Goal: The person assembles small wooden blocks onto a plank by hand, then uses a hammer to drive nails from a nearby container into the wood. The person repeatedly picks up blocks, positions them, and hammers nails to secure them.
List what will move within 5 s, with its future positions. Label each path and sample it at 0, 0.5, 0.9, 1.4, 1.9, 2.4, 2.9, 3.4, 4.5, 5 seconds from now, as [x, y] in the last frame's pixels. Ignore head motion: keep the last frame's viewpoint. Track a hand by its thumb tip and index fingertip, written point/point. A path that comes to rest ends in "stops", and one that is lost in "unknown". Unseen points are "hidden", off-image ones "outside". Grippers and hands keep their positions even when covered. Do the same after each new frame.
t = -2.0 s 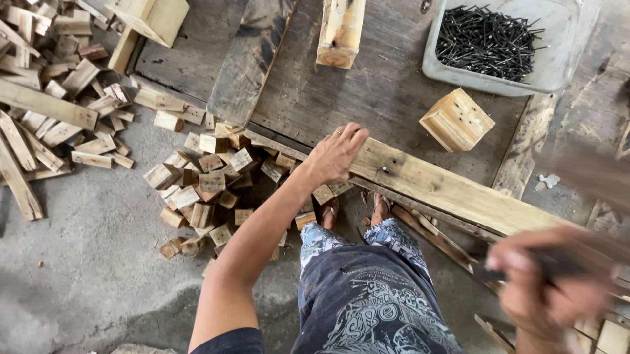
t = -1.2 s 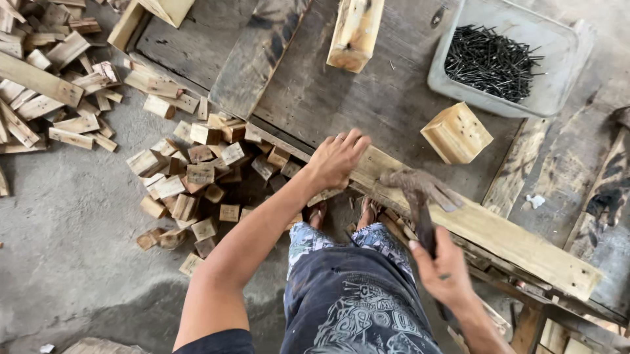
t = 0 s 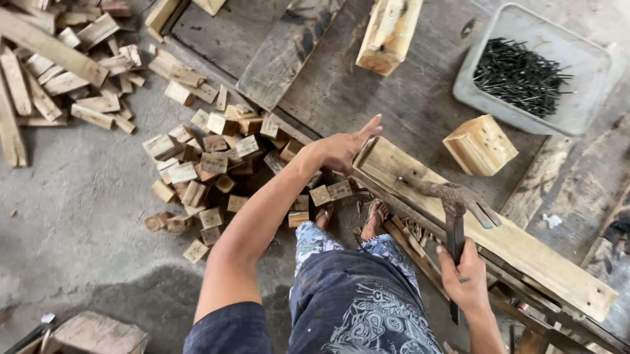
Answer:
claw hammer: [455, 231] [464, 245] [461, 249] [439, 267] [448, 262] [456, 275] [435, 236] [454, 236] [441, 294] [499, 353]
long pale wooden plank: [487, 231] [492, 231] [488, 229] [489, 242] [475, 239] [481, 243] [488, 245] [489, 242] [483, 244] [483, 244]
pale wooden block with nail holes: [479, 146] [479, 146] [479, 146] [479, 146] [479, 146] [479, 146] [479, 146] [479, 146] [479, 146] [479, 195]
left hand: [347, 173]/[378, 115] [370, 183]/[367, 162] [366, 185]/[362, 158] [361, 196]/[379, 149] [370, 189]/[380, 153] [372, 158]/[373, 154] [380, 156]/[381, 149] [382, 155]/[380, 149] [374, 145]/[372, 121] [451, 201]/[469, 154]
right hand: [443, 251]/[455, 252] [444, 259]/[455, 258] [443, 265]/[455, 259] [426, 281]/[439, 276] [430, 277]/[434, 272] [437, 285]/[443, 286] [422, 255]/[432, 257] [434, 254]/[447, 256] [440, 309]/[451, 304] outside

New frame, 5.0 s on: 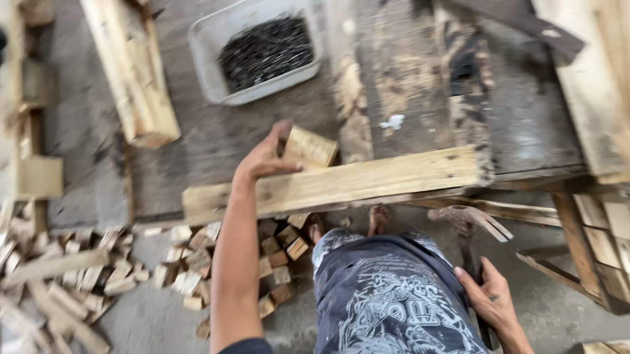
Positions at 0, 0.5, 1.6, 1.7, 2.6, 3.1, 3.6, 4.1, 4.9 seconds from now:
claw hammer: [469, 251] [513, 248] [496, 244] [496, 245] [489, 264] [464, 231] [456, 220] [439, 228] [437, 220]
long pale wooden plank: [333, 185] [333, 185] [335, 189] [336, 191] [319, 195] [337, 188] [331, 188] stops
pale wooden block with nail holes: [309, 148] [313, 163] hidden hidden hidden hidden hidden hidden hidden
dark metal nail: hidden hidden hidden hidden hidden hidden hidden [235, 41] [323, 180]
left hand: [299, 168]/[288, 121] [295, 166]/[296, 154] [313, 221]/[316, 172] [314, 223]/[318, 172] [290, 222]/[282, 177] [317, 215]/[310, 177] [261, 64]/[259, 51] [249, 36]/[246, 33] [329, 182]/[327, 175]
right hand: [458, 269]/[464, 269] [493, 258]/[499, 262] [476, 259]/[483, 260] [476, 258]/[484, 259] [466, 267]/[470, 269] [447, 246]/[460, 236] [445, 240]/[460, 238] [424, 238]/[442, 239] [423, 230]/[435, 238]

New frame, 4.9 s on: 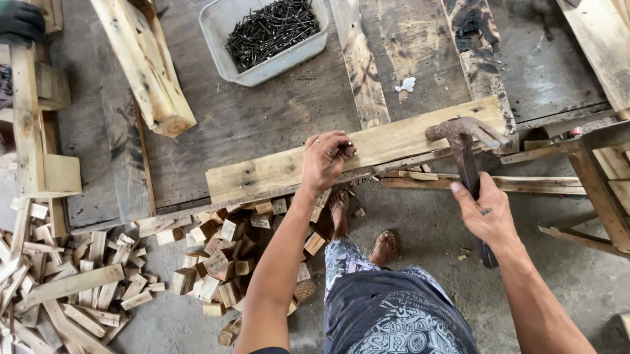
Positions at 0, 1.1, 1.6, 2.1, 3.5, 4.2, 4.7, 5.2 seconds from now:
claw hammer: [468, 172] [413, 184] [506, 238] [484, 228] [427, 221] [421, 180] [430, 183] [430, 187]
dark metal nail: [346, 146] [351, 152] [355, 153] stops
left hand: [353, 149]/[349, 143] [362, 160]/[363, 148] [358, 179]/[345, 145] [353, 186]/[345, 143] [336, 190]/[345, 147] [350, 180]/[348, 141] stops
right hand: [454, 184]/[467, 191] [409, 204]/[424, 197] [486, 255]/[493, 255] [467, 245]/[472, 247] [435, 229]/[434, 219] [425, 194]/[439, 187] [436, 200]/[447, 192] [429, 205]/[441, 198]

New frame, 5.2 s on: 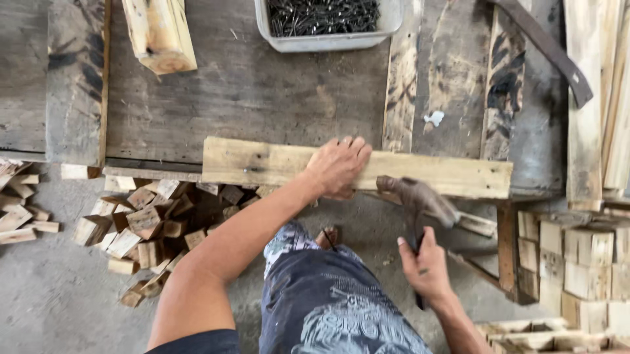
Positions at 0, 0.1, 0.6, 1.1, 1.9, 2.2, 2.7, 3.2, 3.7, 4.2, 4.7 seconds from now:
claw hammer: [415, 224] [446, 222] [553, 231] [541, 287] [407, 230] [401, 232] [400, 221] [403, 221] [424, 200] [528, 225] [526, 229]
dark metal nail: hidden hidden hidden hidden hidden [310, 11] [345, 141] [354, 157] [356, 157] [364, 158] [364, 158]
left hand: [348, 192]/[361, 152] [349, 192]/[359, 151] [348, 193]/[359, 155] [350, 196]/[362, 158] [311, 25]/[311, 15] [312, 9]/[311, 4] [346, 142]/[350, 132] [353, 159]/[355, 156] [355, 157]/[355, 156] [326, 186]/[326, 136] [316, 172]/[327, 141]
right hand: [410, 240]/[421, 237] [433, 250]/[443, 244] [486, 254]/[495, 253] [434, 253]/[441, 251] [393, 246]/[406, 235] [384, 245]/[396, 241] [386, 236]/[396, 235] [389, 234]/[399, 236] [402, 221]/[418, 211] [447, 218]/[457, 215] [502, 221]/[520, 212]

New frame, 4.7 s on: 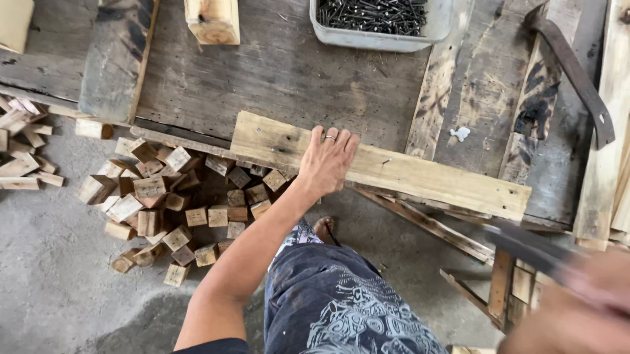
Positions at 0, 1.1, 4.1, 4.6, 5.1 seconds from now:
claw hammer: [541, 254] [435, 211] [481, 157] [443, 113] [443, 113]
long pale wooden plank: [380, 169] [376, 168] [404, 201] [403, 193] [429, 198]
pale wooden block with nail holes: [386, 154] [386, 154] [386, 154] [381, 155] [408, 154]
right hand: [519, 243]/[538, 236] [424, 236]/[432, 234] [485, 191]/[501, 186] [392, 222]/[403, 158] [441, 212]/[431, 155]

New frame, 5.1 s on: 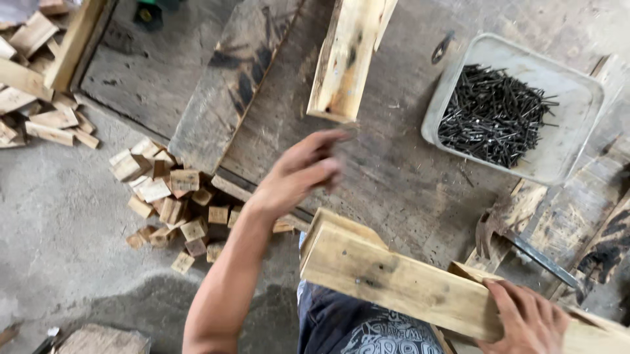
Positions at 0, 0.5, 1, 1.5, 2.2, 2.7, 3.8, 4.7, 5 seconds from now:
long pale wooden plank: [472, 308] [474, 181] [421, 79] [399, 61] [418, 16] stops
pale wooden block with nail holes: [472, 273] [464, 196] [453, 100] [419, 34] outside outside hidden hidden hidden
plank with three blocks attached: [346, 54] [346, 54] [346, 54] [346, 54] [346, 54] outside [296, 29] stops
plank with three blocks attached: hidden [389, 2] [389, 2] [389, 2] [389, 2] outside outside [489, 56] [469, 122]
left hand: [329, 165]/[340, 141] [337, 312]/[310, 233] [329, 230]/[319, 213] [331, 182]/[370, 193] [332, 142]/[278, 101] [300, 92]/[289, 54] [454, 110]/outside [428, 239]/[482, 170] [424, 299]/[470, 262]
right hand: [484, 333]/[495, 281] [513, 194]/[444, 150] [451, 100]/[391, 89] [406, 183]/[413, 141] [378, 237]/[379, 214] [405, 230]/[411, 213] [437, 229]/[442, 219] [464, 215]/[431, 180] [452, 275]/[416, 231]

